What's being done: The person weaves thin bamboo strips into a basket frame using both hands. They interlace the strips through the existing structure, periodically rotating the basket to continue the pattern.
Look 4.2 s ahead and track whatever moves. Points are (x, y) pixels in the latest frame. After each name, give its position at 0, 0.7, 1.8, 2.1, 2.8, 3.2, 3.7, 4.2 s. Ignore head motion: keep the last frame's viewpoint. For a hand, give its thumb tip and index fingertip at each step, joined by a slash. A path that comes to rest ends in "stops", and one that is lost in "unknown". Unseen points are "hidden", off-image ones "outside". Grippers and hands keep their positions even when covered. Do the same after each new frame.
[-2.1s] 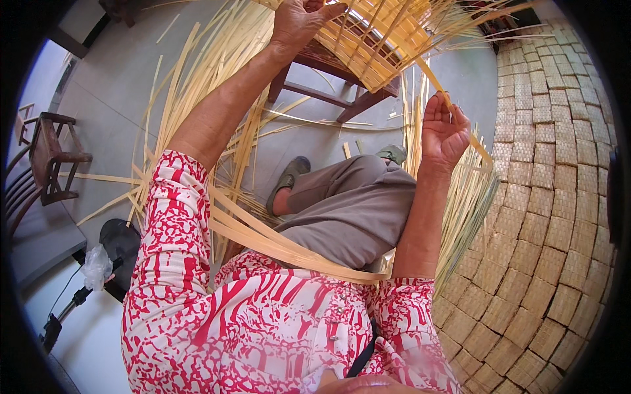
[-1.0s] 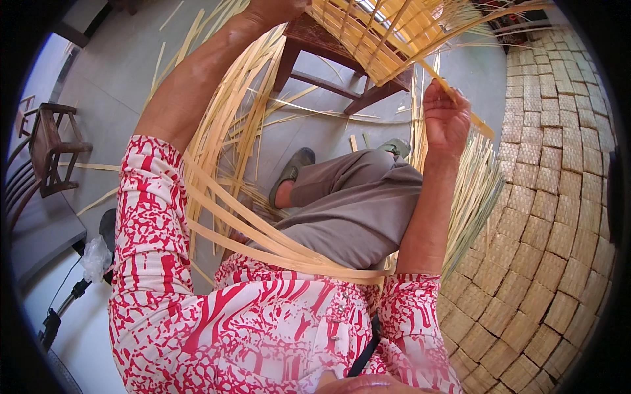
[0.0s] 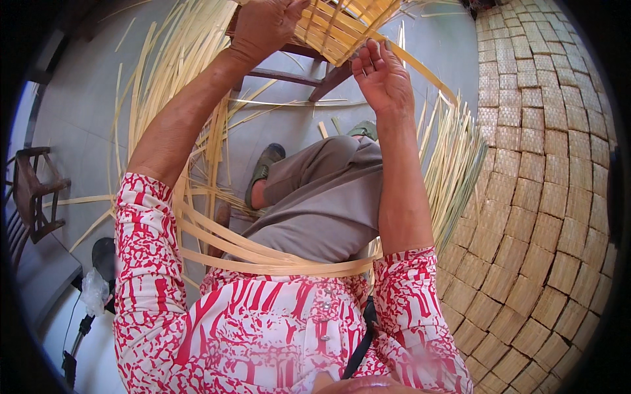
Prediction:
woven bamboo basket: (340, 18) outside (331, 3) (332, 6) outside (327, 14) (329, 44) (330, 49)
flat bamboo weaving strip: (416, 65) (425, 61) (423, 126) (423, 126) (422, 117) (436, 96) (439, 61) (433, 56)
left hand: (307, 3)/outside (315, 40)/(317, 35) outside outside (337, 35)/(342, 26) (325, 40)/(333, 32) (316, 54)/(319, 40) (310, 50)/(323, 28)
right hand: (384, 45)/(379, 43) (382, 51)/(383, 55) (353, 43)/(353, 42) (350, 41)/(351, 39) (347, 45)/(346, 42) (343, 42)/(357, 49) (340, 40)/(356, 46) (334, 39)/(336, 41)

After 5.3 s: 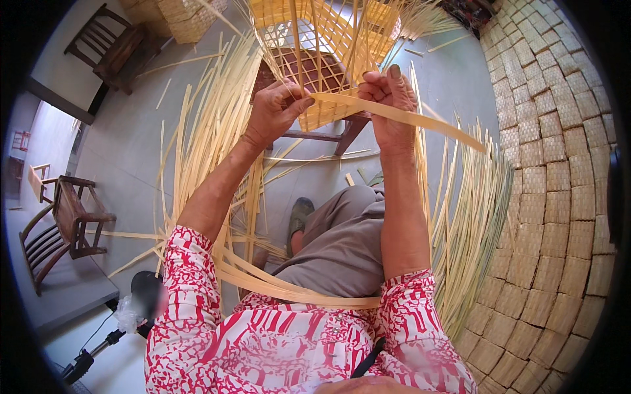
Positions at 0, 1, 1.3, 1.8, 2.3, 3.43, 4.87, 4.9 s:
woven bamboo basket: (320, 54) (320, 48) (325, 46) (326, 51) (332, 55) (305, 71) (304, 62) (304, 63)
flat bamboo weaving strip: (399, 114) (387, 175) (404, 156) (398, 118) (405, 63) (394, 117) (407, 147) (407, 147)
left hand: (311, 101)/(307, 98) (315, 96)/(310, 95) (316, 96)/(311, 93) (317, 88)/(311, 88) (312, 82)/(308, 83) (263, 81)/(254, 55) (324, 105)/(303, 94) (325, 104)/(304, 94)
right hand: (389, 71)/(376, 74) (379, 77)/(376, 78) (398, 67)/(393, 58) (431, 72)/(418, 68) (430, 69)/(423, 68) (366, 102)/(360, 94) (338, 102)/(337, 101) (338, 102)/(337, 102)

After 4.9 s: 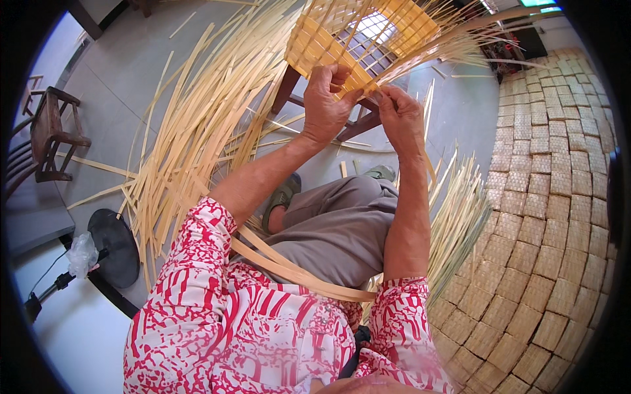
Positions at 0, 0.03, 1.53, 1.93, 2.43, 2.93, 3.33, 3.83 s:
woven bamboo basket: (360, 41) (360, 42) (364, 43) (364, 50) (364, 60) (366, 68) (362, 73) (350, 92)
flat bamboo weaving strip: (426, 160) (427, 160) (433, 168) (431, 163) (431, 143) (436, 141) (432, 145) hidden
left hand: (363, 90)/(347, 71) (364, 90)/(347, 71) (359, 87)/(358, 69) (375, 82)/(381, 75) (370, 84)/(375, 79) (366, 84)/(369, 80) (358, 92)/(363, 92) (339, 111)/(348, 111)
right hand: (376, 92)/(375, 91) (377, 93)/(375, 92) (384, 99)/(379, 97) (380, 92)/(378, 89) (375, 89)/(377, 84) (370, 94)/(368, 85) (366, 98)/(370, 94) (359, 108)/(370, 110)

